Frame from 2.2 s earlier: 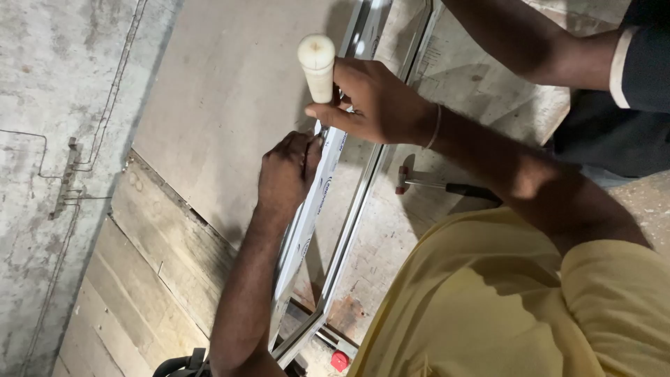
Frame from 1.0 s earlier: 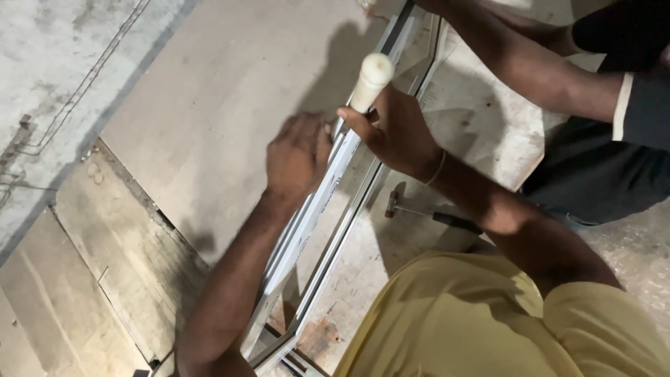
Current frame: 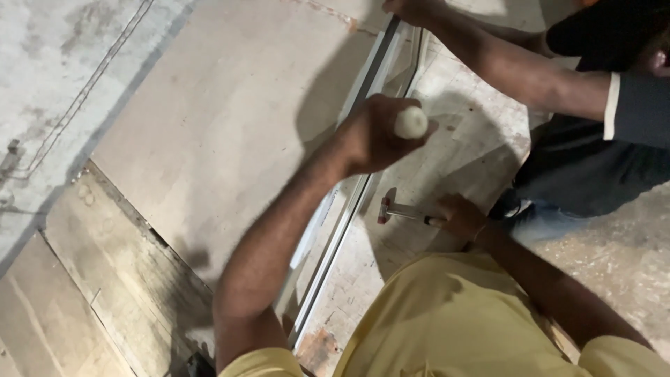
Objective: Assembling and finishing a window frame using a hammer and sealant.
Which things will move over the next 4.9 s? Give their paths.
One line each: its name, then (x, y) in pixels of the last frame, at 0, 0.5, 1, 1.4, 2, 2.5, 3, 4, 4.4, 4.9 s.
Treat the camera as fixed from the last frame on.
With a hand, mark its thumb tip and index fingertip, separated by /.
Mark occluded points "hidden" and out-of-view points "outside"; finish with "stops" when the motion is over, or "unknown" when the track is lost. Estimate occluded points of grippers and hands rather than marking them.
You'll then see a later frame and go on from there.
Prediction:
white-handled chisel: (408, 124) (355, 78) (350, 80) (359, 72) (350, 72) (347, 67) (345, 48) (361, 52) (363, 54) (381, 57)
red-faced hammer with black grip: (419, 218) (425, 218) (429, 218) (432, 212) (585, 79) (454, 88) (511, 23) hidden hidden hidden
left hand: (433, 137)/(415, 138) (386, 84)/(375, 97) (386, 76)/(369, 100) (392, 73)/(374, 93) (383, 75)/(375, 85) (372, 70)/(368, 71) (378, 64)/(368, 67) (391, 65)/(378, 73) (392, 65)/(382, 72) (411, 69)/(399, 76)
right hand: (436, 223)/(438, 205) (450, 228)/(441, 214) (451, 225)/(445, 213) (451, 223)/(448, 210) (513, 159)/(524, 121) (504, 142)/(504, 105) (579, 15)/outside (565, 125)/(572, 96) (543, 131)/(560, 93) (558, 142)/(580, 116)

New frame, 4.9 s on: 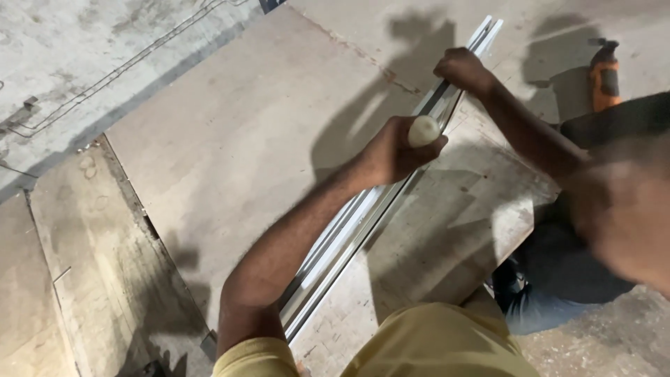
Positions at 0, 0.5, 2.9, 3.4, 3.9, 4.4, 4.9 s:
white-handled chisel: (421, 133) (424, 121) hidden (303, 255) (281, 271) (288, 253) (309, 234)
red-faced hammer with black grip: hidden (522, 118) hidden (459, 293) stops
white rectangular window frame: (372, 204) (372, 204) (372, 204) (382, 238) (369, 248) (369, 177) (343, 144)
left hand: (445, 146)/(432, 150) (443, 135)/(429, 142) (427, 147)/(428, 141) (333, 266)/(320, 250) (305, 285)/(298, 269) (302, 246)/(299, 237) (320, 238)/(311, 222)
right hand: (546, 224)/(560, 208) (449, 71)/(445, 72) unknown

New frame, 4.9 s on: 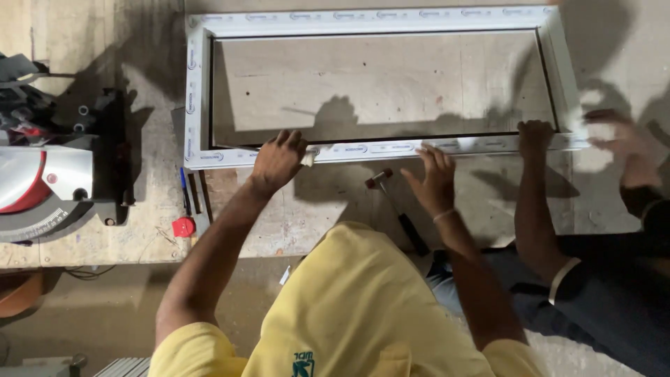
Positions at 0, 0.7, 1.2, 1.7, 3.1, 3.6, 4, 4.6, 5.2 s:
white-handled chisel: (293, 153) (327, 132) (336, 139) (331, 141) (360, 138) (364, 130) (371, 130) stops
red-faced hammer with black grip: (398, 209) (387, 200) (387, 199) (385, 195) (393, 193) (393, 190) (392, 187) (437, 164) (409, 154)
white rectangular window frame: (379, 87) (350, 66) stops
left hand: (301, 163)/(301, 143) (328, 113)/(328, 116) (347, 143)/(344, 134) (340, 148)/(339, 136) (371, 142)/(367, 129) (374, 137)/(369, 127) stops
right hand: (404, 172)/(418, 151) (389, 223)/(396, 209) (390, 219)/(396, 206) (390, 218)/(396, 206) (393, 214)/(401, 202) (394, 211)/(401, 198) (396, 207)/(402, 194) (424, 185)/(426, 164) (419, 183)/(421, 164)

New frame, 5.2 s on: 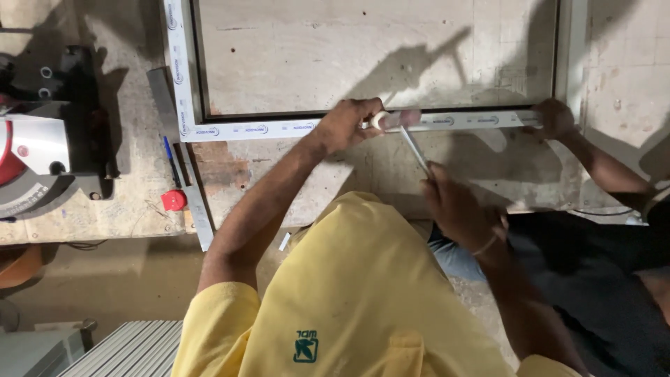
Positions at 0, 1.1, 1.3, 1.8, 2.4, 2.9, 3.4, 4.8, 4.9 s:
white-handled chisel: (375, 123) (370, 131) (367, 126) (373, 126) (361, 166) (360, 115) (397, 114) (401, 128) (398, 127)
red-faced hammer with black grip: (419, 157) (472, 147) (575, 305) (581, 221) (393, 197) (395, 194) (393, 191) (577, 261) (561, 291)
left hand: (380, 137)/(376, 120) (375, 141)/(369, 127) (372, 140)/(365, 125) (373, 140)/(371, 126) (366, 179)/(371, 173) (385, 116)/(375, 121) (415, 121)/(404, 125) (410, 143)/(404, 138) (408, 141)/(403, 136)
right hand: (425, 187)/(429, 167) (451, 192)/(450, 183) (522, 242)/(499, 231) (511, 201)/(503, 194) (388, 218)/(394, 215) (389, 217)/(395, 213) (389, 211)/(394, 206) (493, 222)/(490, 215) (515, 243)/(511, 232)

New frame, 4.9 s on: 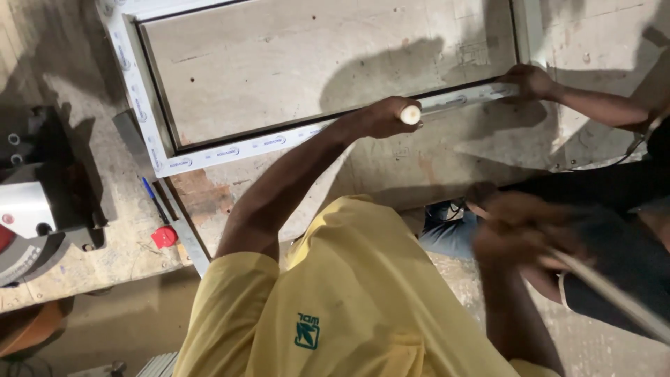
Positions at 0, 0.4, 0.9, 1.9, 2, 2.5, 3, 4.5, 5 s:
white-handled chisel: (408, 115) (409, 121) (409, 121) (393, 127) (400, 162) (404, 174) (405, 154) (384, 182) (386, 184)
red-faced hammer with black grip: (597, 283) (623, 300) (584, 303) (432, 185) (421, 193) (416, 192) (410, 191) stops
left hand: (420, 129)/(414, 124) (421, 132)/(413, 129) (418, 136)/(415, 132) (412, 138)/(411, 138) (408, 164)/(412, 154) (403, 193)/(406, 166) (331, 148)/(344, 153) (341, 147)/(352, 154) (339, 148)/(351, 155)
right hand: (539, 231)/(534, 219) (459, 189)/(462, 197) (449, 201)/(455, 195) (425, 208)/(429, 203) (421, 212)/(428, 199) (391, 190)/(393, 162) (396, 169)/(398, 144) (375, 191)/(381, 181) (378, 192)/(381, 186)

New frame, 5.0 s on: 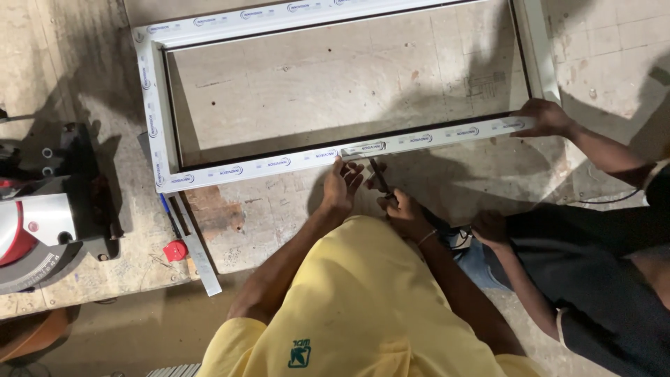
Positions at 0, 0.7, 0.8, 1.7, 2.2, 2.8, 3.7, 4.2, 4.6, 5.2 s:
white-handled chisel: (387, 193) (383, 192) (379, 189) (373, 191) (367, 187) (365, 191) (369, 193) (372, 200) (362, 195) (370, 195)
left hand: (338, 158)/(350, 165) (334, 162)/(346, 168) (333, 162)/(345, 167) (330, 159)/(336, 169) (337, 169)/(340, 175) (356, 150)/(350, 151) (341, 169)/(341, 157) (346, 172)/(342, 155) (345, 175)/(339, 159) (312, 177)/(309, 155)
right hand: (379, 201)/(381, 194) (375, 198)/(373, 185) (371, 194)/(368, 184) (364, 194)/(364, 189) (362, 193)/(365, 181) (358, 193)/(360, 190) (359, 198)/(362, 187) (367, 194)/(355, 194) (349, 212)/(352, 198) (363, 187)/(359, 197)

